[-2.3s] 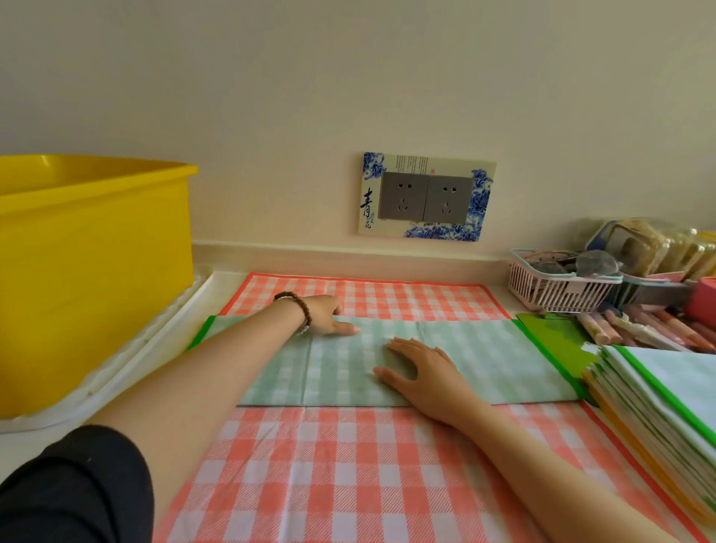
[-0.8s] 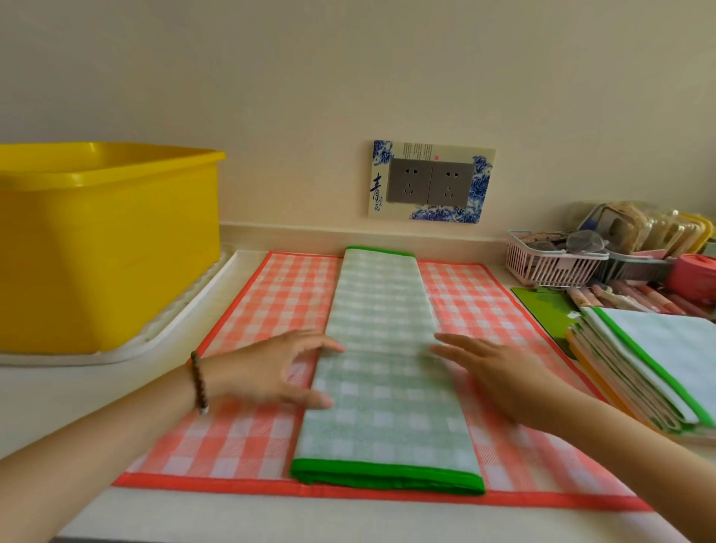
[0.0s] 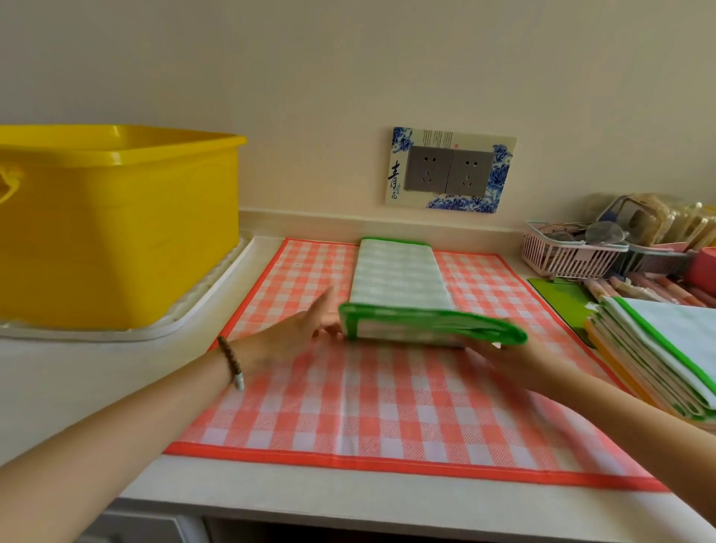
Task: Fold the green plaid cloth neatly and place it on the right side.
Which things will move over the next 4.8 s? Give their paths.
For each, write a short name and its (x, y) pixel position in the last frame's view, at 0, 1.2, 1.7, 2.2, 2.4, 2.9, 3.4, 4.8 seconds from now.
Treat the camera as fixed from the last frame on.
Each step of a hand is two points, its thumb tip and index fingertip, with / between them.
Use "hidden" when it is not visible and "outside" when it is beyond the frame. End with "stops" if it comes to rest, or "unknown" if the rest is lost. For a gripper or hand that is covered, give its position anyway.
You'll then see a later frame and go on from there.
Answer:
green plaid cloth: (401, 297) (402, 285) (403, 290) (404, 286) (406, 283) (424, 323) (432, 348) (401, 305)
left hand: (338, 289)/(356, 316) (379, 319)/(379, 295) (380, 321)/(379, 296) (388, 321)/(381, 296) (397, 329)/(387, 300) (373, 329)/(415, 318) (369, 359)/(423, 345) (386, 279)/(382, 261)
right hand: (447, 344)/(447, 337) (392, 323)/(389, 300) (447, 328)/(443, 304) (449, 341)/(432, 315) (452, 329)/(437, 315) (506, 381)/(489, 356) (476, 385)/(443, 350) (411, 275)/(405, 263)

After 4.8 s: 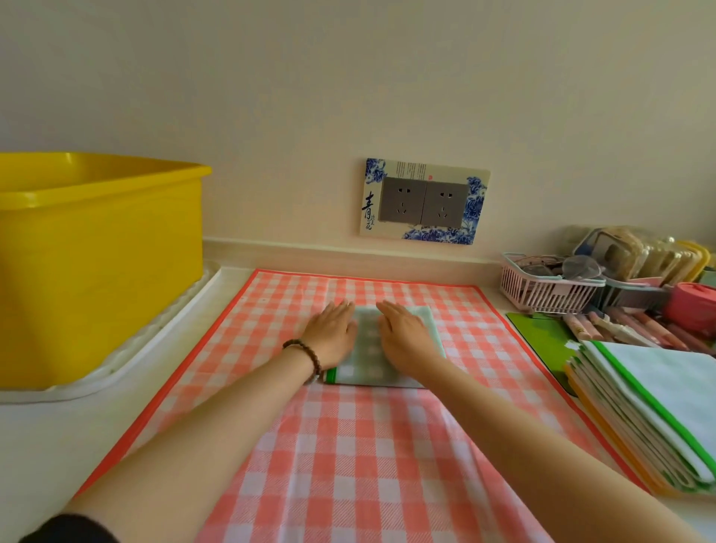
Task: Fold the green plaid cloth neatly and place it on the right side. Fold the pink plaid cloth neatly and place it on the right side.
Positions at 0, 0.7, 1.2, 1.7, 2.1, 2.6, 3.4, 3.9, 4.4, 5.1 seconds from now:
green plaid cloth: (371, 347) (375, 353) (369, 348) (384, 350) (393, 350) (400, 325) (693, 351) (677, 400) (684, 388) (684, 388)
left hand: (355, 319)/(353, 298) (353, 330)/(350, 309) (352, 331)/(351, 310) (360, 328)/(350, 310) (357, 327)/(351, 311) (361, 288)/(353, 295) (630, 332)/(623, 332) (637, 379)/(621, 376) (620, 361)/(577, 353) (405, 494)/(403, 401)
right hand: (382, 314)/(377, 300) (387, 331)/(396, 311) (367, 345)/(376, 322) (410, 356)/(419, 330) (424, 333)/(428, 329) (425, 312)/(424, 297) outside outside outside (438, 491)/(428, 419)

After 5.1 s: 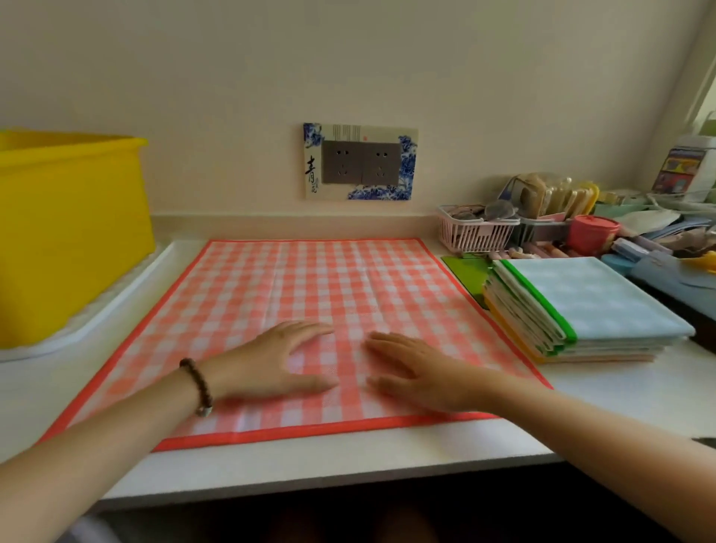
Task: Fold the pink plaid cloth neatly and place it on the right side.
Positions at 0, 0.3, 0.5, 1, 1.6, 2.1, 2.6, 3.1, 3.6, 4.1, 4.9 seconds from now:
pink plaid cloth: (313, 311) (313, 311) (313, 311) (328, 306) (322, 289) (322, 288) (317, 283) (318, 292) (321, 286) (315, 286) (307, 286)
left hand: (340, 382)/(341, 321) (297, 442)/(319, 356) (301, 433)/(320, 365) (298, 323)/(296, 333) (288, 238)/(292, 232) (313, 302)/(306, 272) (305, 306)/(297, 282) (311, 309)/(299, 282) (315, 310)/(305, 283) (300, 313)/(300, 289) (278, 326)/(284, 297)
right hand: (367, 377)/(363, 333) (337, 431)/(321, 366) (343, 437)/(322, 377) (344, 314)/(340, 317) (336, 243)/(338, 248) (323, 254)/(319, 252) (311, 295)/(309, 279) (405, 287)/(406, 271) (347, 296)/(347, 279) (323, 312)/(322, 289) (326, 308)/(322, 293)

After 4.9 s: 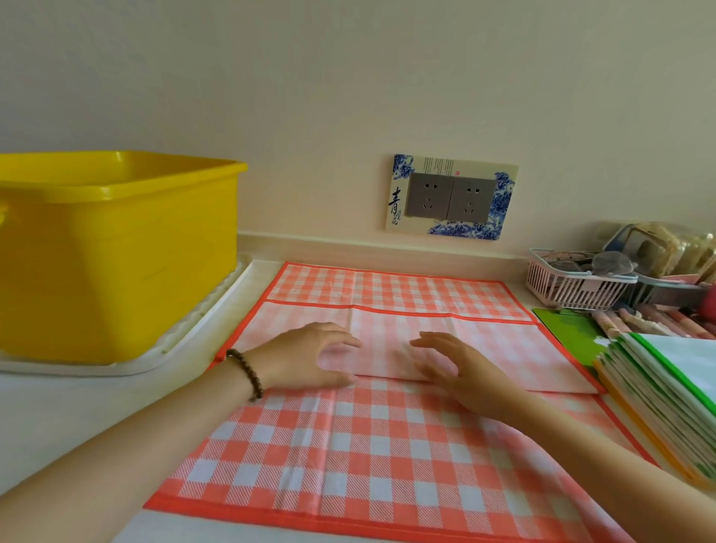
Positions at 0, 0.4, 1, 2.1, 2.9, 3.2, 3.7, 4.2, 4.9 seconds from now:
pink plaid cloth: (392, 334) (395, 332) (407, 333) (394, 337) (400, 340) (400, 340) (399, 339) (396, 338) (392, 339)
left hand: (360, 377)/(366, 341) (357, 357)/(360, 357) (356, 293)/(359, 299) (375, 352)/(364, 321) (387, 364)/(366, 321) (389, 364)/(367, 321) (386, 358)/(368, 322) (381, 362)/(371, 328) (348, 315)/(325, 303)
right hand: (413, 363)/(406, 342) (426, 380)/(413, 362) (456, 321)/(446, 325) (412, 316)/(405, 310) (435, 353)/(437, 327) (481, 355)/(484, 329) (453, 351)/(458, 322) (400, 365)/(404, 333) (413, 364)/(414, 331)

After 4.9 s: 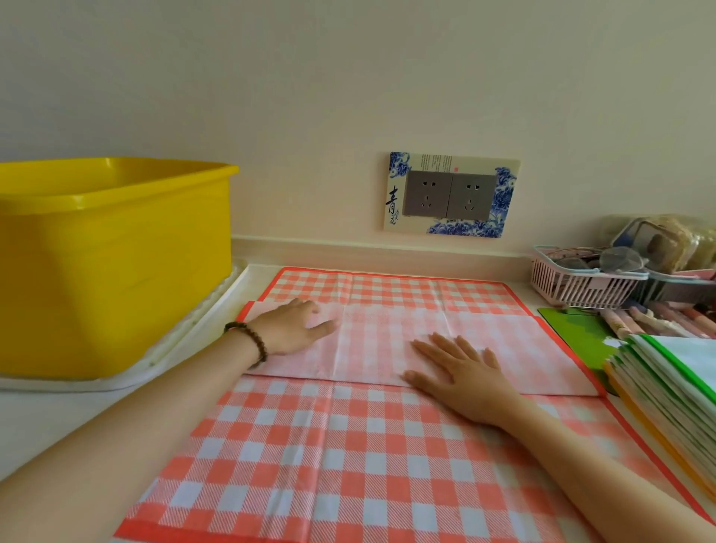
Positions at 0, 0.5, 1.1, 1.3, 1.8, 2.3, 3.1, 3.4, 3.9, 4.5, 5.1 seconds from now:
pink plaid cloth: (389, 345) (393, 347) (378, 340) (390, 364) (414, 370) (415, 388) (412, 393) (430, 340) (410, 335) (406, 327) (410, 335)
left hand: (343, 321)/(321, 308) (403, 315)/(382, 305) (365, 268)/(364, 282) (361, 300)/(360, 310) (371, 330)/(362, 323) (370, 464)/(375, 379) (356, 404)/(369, 381) (328, 327)/(362, 362) (375, 372)/(350, 335) (394, 370)/(391, 335) (395, 372)/(392, 337)
right hand: (410, 372)/(412, 336) (410, 367)/(416, 336) (436, 335)/(431, 312) (445, 351)/(439, 321) (466, 349)/(460, 326) (503, 418)/(460, 380) (488, 413)/(458, 398) (485, 369)/(481, 381) (461, 352)/(469, 352) (401, 365)/(394, 337) (463, 369)/(453, 341)

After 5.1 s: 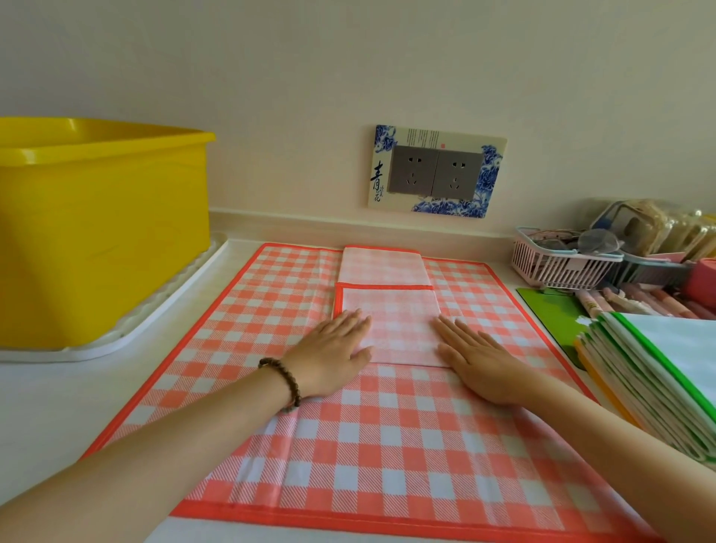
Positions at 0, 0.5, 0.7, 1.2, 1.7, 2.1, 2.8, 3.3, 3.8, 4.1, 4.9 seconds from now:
pink plaid cloth: (389, 310) (393, 307) (393, 307) (399, 308) (400, 361) (407, 379) (408, 299) (405, 318) (397, 320) (392, 327) (398, 322)
left hand: (373, 346)/(371, 312) (379, 350)/(379, 316) (380, 351)/(378, 316) (377, 365)/(385, 322) (331, 358)/(390, 348) (344, 377)/(398, 365) (361, 334)/(355, 332) (368, 335)/(362, 324) (371, 282)/(367, 268) (376, 303)/(373, 285) (370, 323)/(365, 297)
right hand: (440, 344)/(432, 318) (447, 361)/(425, 334) (447, 364)/(423, 338) (461, 354)/(455, 350) (480, 440)/(465, 396) (462, 421)/(423, 382) (454, 341)/(455, 334) (444, 342)/(461, 318) (424, 287)/(421, 269) (384, 297)/(380, 279) (415, 305)/(430, 288)

